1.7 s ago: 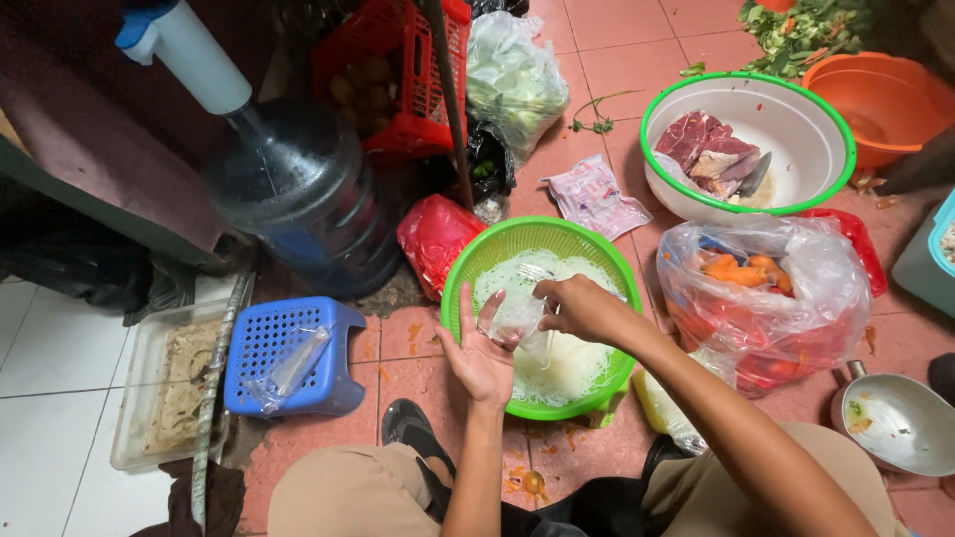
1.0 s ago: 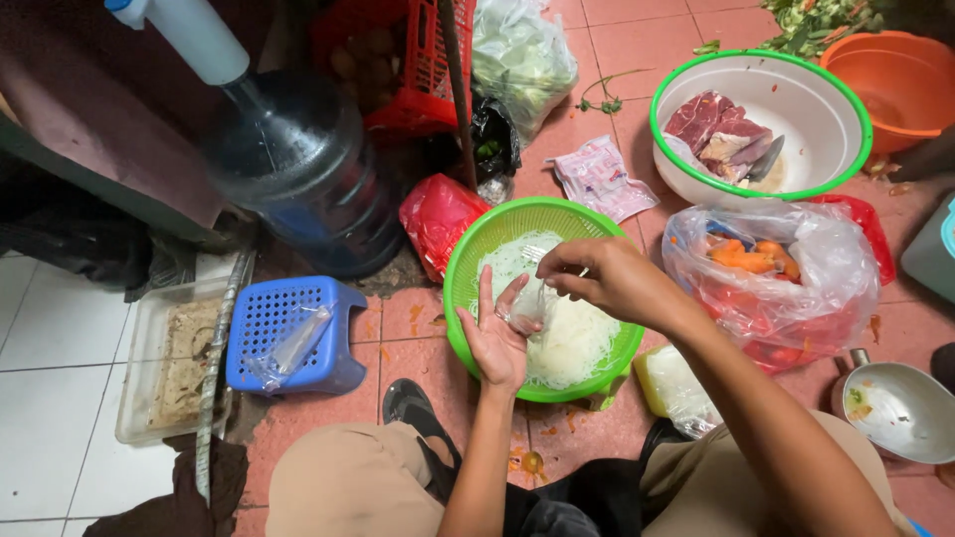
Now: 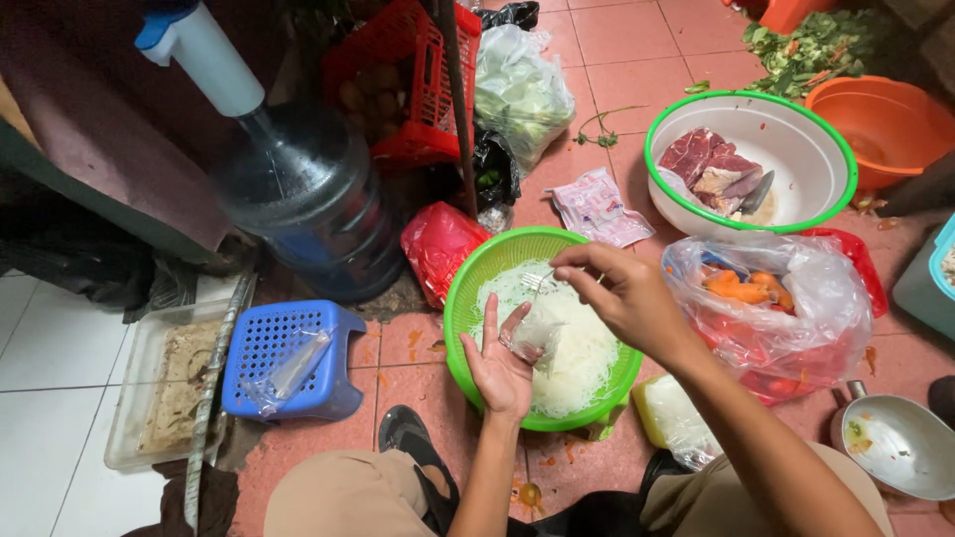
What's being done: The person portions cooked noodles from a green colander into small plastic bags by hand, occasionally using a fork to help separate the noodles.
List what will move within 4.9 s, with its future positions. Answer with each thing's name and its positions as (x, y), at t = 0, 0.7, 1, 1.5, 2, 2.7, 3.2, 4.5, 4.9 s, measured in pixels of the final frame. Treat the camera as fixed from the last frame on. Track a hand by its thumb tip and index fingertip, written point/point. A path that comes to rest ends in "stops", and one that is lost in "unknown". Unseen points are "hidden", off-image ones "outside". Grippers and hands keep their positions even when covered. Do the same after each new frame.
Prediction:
small clear plastic bag of noodles: (533, 330) (522, 323) (520, 321) (555, 296) (729, 241) (740, 388) (699, 391) (672, 400) (672, 400)
left hand: (457, 336)/(492, 298) (444, 338)/(478, 299) (470, 327)/(490, 305) (513, 284)/(508, 279) (578, 291)/(572, 272) (665, 371)/(670, 359) (642, 337)/(651, 324) (460, 352)/(464, 332) (454, 354)/(460, 335)
right hand: (563, 277)/(554, 270) (560, 301)/(562, 307) (527, 316)/(525, 319) (574, 284)/(579, 273) (722, 229)/(721, 229) (721, 383)/(715, 371) (664, 439)/(703, 391) (668, 361)/(668, 359) (664, 367)/(669, 368)

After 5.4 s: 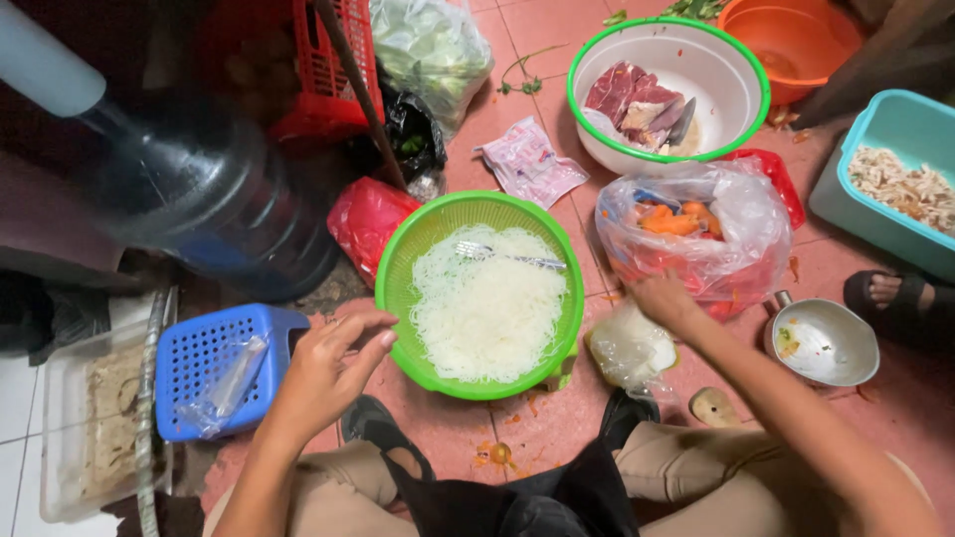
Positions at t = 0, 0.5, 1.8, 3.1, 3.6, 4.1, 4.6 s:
small clear plastic bag of noodles: hidden (522, 321) (471, 300) (432, 349) (445, 340) (430, 337) (433, 333)
left hand: (386, 341)/(388, 322) (451, 274)/(486, 288) (448, 293)/(459, 314) (412, 325)/(405, 294) (417, 324)/(415, 294) (360, 332)/(394, 298) (361, 332)/(397, 295)
right hand: (633, 290)/(619, 268) (554, 287)/(507, 258) (487, 283)/(487, 281) (468, 290)/(464, 291) (466, 325)/(466, 314) (488, 307)/(487, 305) (514, 280)/(498, 263)

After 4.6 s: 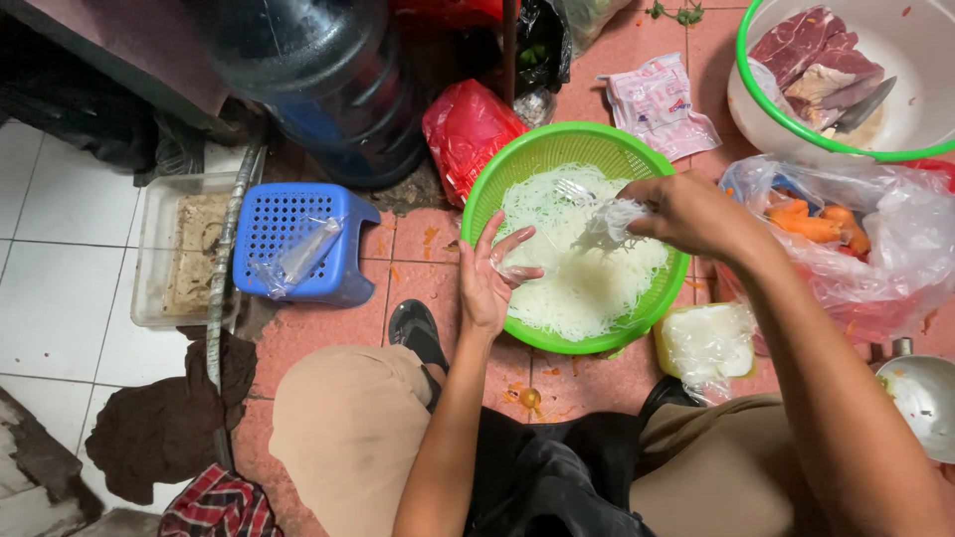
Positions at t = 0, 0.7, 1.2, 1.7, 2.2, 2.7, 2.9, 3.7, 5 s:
small clear plastic bag of noodles: (525, 265) (560, 266) (563, 258) (555, 255) (530, 255) (554, 271) (558, 266) (528, 263) (552, 266)
clump of white noodles: (615, 221) (633, 189) (575, 240) (559, 251) (535, 253) hidden hidden hidden hidden
left hand: (455, 243)/(497, 215) (489, 253)/(528, 215) (482, 250)/(525, 212) (475, 250)/(518, 211) (440, 253)/(487, 209) (489, 254)/(531, 212) (481, 253)/(527, 215) (451, 257)/(502, 223) (467, 259)/(519, 216)
right hand: (636, 234)/(622, 210) (667, 200)/(647, 160) (606, 242)/(593, 215) (610, 220)/(600, 215) (581, 269)/(568, 249) (575, 279)/(574, 271) (608, 260)/(593, 236) (642, 181)/(621, 165) (589, 224)/(579, 216)

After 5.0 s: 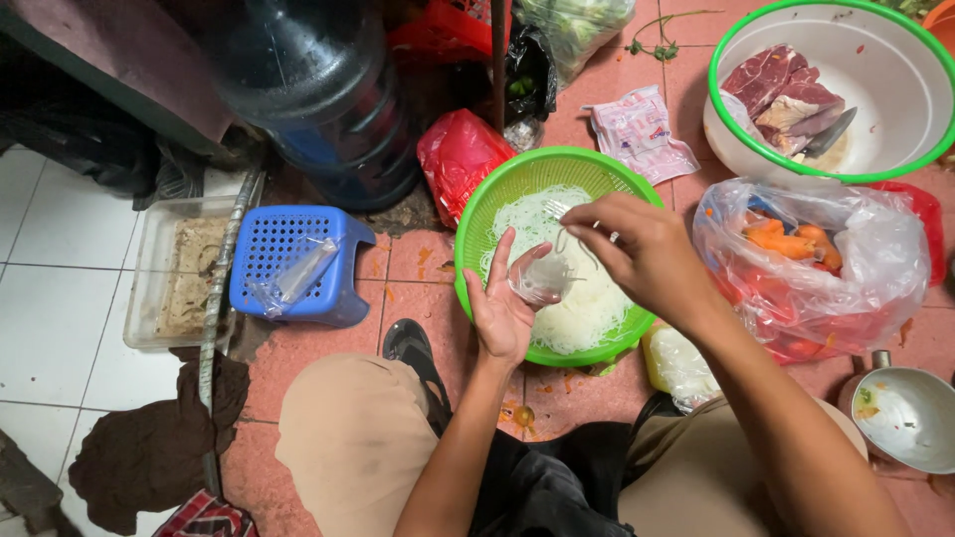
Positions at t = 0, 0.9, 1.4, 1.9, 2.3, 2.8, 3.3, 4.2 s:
small clear plastic bag of noodles: (542, 277) (561, 266) (777, 278) (788, 330) (727, 351) (701, 349) (677, 339) (668, 356)
left hand: (460, 271)/(510, 231) (527, 266)/(516, 285) (655, 332)/(635, 265) (730, 351)/(747, 326) (669, 398)/(672, 379) (666, 393)/(674, 388) (560, 368)/(573, 338) (443, 302)/(450, 275)
right hand: (576, 234)/(566, 227) (596, 250)/(598, 232) (813, 247)/(780, 239) (881, 297)/(848, 302) (816, 348)/(793, 352) (679, 384)/(680, 342) (666, 368)/(663, 347) (680, 326)/(675, 312)

